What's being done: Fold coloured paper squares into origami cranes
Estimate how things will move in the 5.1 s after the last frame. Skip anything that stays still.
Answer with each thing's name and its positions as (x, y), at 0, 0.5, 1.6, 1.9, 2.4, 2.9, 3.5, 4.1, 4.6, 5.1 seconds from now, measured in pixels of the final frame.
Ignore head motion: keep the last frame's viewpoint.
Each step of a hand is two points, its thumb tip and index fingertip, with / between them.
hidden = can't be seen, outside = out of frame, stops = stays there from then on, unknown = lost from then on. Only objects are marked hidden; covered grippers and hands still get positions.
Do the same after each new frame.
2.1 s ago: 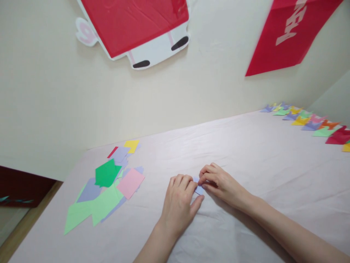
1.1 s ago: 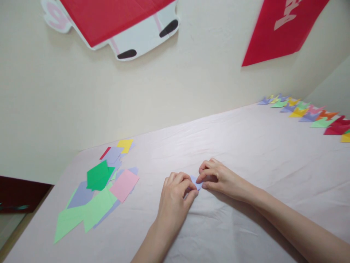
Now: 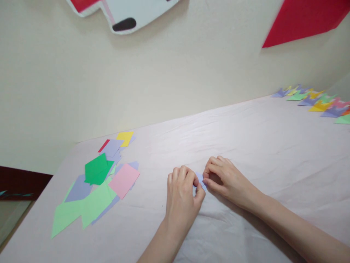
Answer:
small lavender folded origami paper: (200, 182) (199, 183) (199, 184) (200, 185) (199, 185) (200, 185) (199, 186) (193, 184) (194, 191) (193, 192)
left hand: (195, 184)/(197, 187) (195, 184)/(198, 184) (194, 185)/(199, 184) (192, 186)/(198, 184) (192, 189)/(198, 183) (191, 189)/(199, 180) (195, 175)/(199, 175) (185, 197)/(196, 183) (186, 212)/(196, 195) (187, 217)/(198, 202)
right hand: (206, 178)/(207, 182) (206, 179)/(206, 181) (208, 180)/(203, 181) (212, 176)/(203, 181) (211, 180)/(203, 180) (213, 186)/(204, 182) (210, 178)/(206, 182) (200, 186)/(195, 189) (203, 191)/(200, 196) (198, 187)/(200, 191)

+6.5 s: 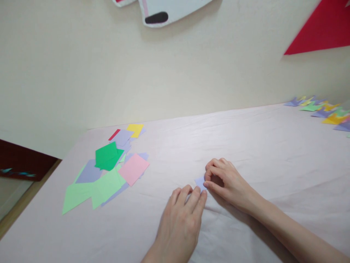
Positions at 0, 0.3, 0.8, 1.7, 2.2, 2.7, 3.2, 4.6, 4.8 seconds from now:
left hand: (197, 206)/(207, 194) (196, 208)/(206, 195) (194, 206)/(205, 194) (207, 210)/(212, 190) (198, 193)/(206, 185) (199, 197)/(201, 193) (193, 184)/(195, 189) (191, 183)/(194, 184) (192, 183)/(195, 183)
right hand: (206, 181)/(208, 184) (208, 178)/(208, 180) (209, 187)/(204, 182) (213, 178)/(211, 182) (214, 187)/(206, 182) (207, 187)/(204, 188) (205, 186)/(207, 192) (211, 184)/(204, 185) (207, 184)/(204, 186)

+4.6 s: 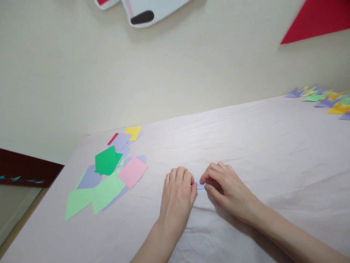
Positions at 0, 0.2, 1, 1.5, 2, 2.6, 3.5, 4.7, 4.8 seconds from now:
small lavender folded origami paper: (199, 185) (198, 185) (196, 186) (197, 185) (198, 185) (196, 186) (199, 182) (203, 177) (202, 178)
left hand: (191, 183)/(193, 185) (191, 184)/(194, 184) (192, 186)/(195, 185) (191, 185)/(195, 184) (187, 187)/(193, 184) (184, 190)/(192, 183) (196, 180)/(195, 180) (200, 180)/(201, 174) (201, 182)/(201, 171)
right hand: (211, 184)/(203, 186) (207, 184)/(203, 186) (204, 184)/(201, 186) (200, 184)/(198, 185) (215, 188)/(199, 184) (211, 187)/(198, 184) (204, 180)/(201, 184) (208, 176)/(210, 182) (207, 177)/(209, 183)

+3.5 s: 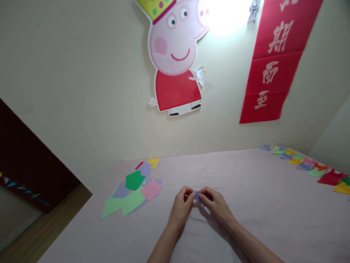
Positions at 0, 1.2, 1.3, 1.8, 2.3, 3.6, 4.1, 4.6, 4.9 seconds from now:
small lavender folded origami paper: (197, 196) (199, 193) (199, 193) (200, 194) (201, 194) (200, 201) (203, 200) stops
left hand: (195, 193)/(194, 195) (197, 194)/(198, 192) (198, 195)/(198, 189) (196, 192)/(196, 195) (199, 195)/(200, 198) (197, 202)/(200, 200) (201, 196)/(200, 198) stops
right hand: (199, 194)/(198, 198) (201, 190)/(204, 197) (201, 191)/(203, 197) (202, 191)/(203, 197) (203, 194)/(204, 194) (206, 197)/(204, 201) (208, 194)/(205, 197) (205, 192)/(203, 196) (204, 193)/(203, 197)

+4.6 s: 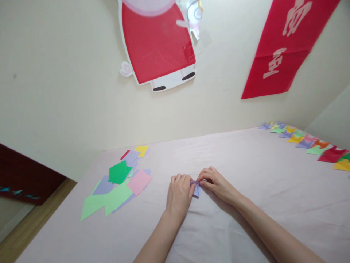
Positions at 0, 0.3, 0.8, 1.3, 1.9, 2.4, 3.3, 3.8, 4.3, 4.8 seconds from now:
small lavender folded origami paper: (196, 188) (196, 189) (193, 190) (193, 189) (192, 175) (194, 181) (191, 180) stops
left hand: (193, 185)/(193, 185) (193, 185)/(193, 186) (189, 182)/(193, 185) (191, 181)/(193, 183) (196, 177)/(192, 169) (200, 182)/(201, 180) (193, 174)/(194, 180) (192, 173)/(194, 180) (193, 174)/(194, 181) (197, 177)/(195, 180)
right hand: (199, 182)/(196, 186) (198, 183)/(196, 186) (195, 184)/(196, 185) (194, 184)/(195, 183) (196, 175)/(199, 178) (198, 179)/(193, 181) (196, 173)/(197, 177) stops

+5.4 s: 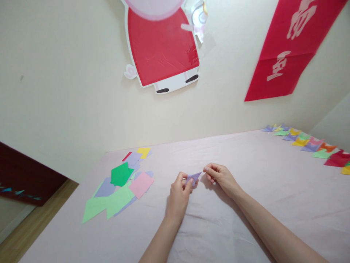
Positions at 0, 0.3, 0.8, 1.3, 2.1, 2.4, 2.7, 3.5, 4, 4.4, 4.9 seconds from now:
small lavender folded origami paper: (194, 178) (194, 185) (189, 188) (191, 186) (194, 191) stops
left hand: (193, 180)/(192, 181) (188, 189)/(194, 186) (186, 195)/(191, 192) (192, 193)/(193, 192) (190, 188)/(191, 190) (189, 186)/(192, 188) (191, 185)/(192, 187) (187, 181)/(190, 184) (191, 181)/(191, 184) (190, 181)/(191, 184) (188, 182)/(190, 184)
right hand: (203, 167)/(206, 175) (199, 178)/(199, 179) (195, 188)/(192, 192) (197, 185)/(196, 189) (194, 185)/(195, 190) (200, 182)/(196, 186) (196, 183)/(195, 186) (194, 183)/(193, 184) stops

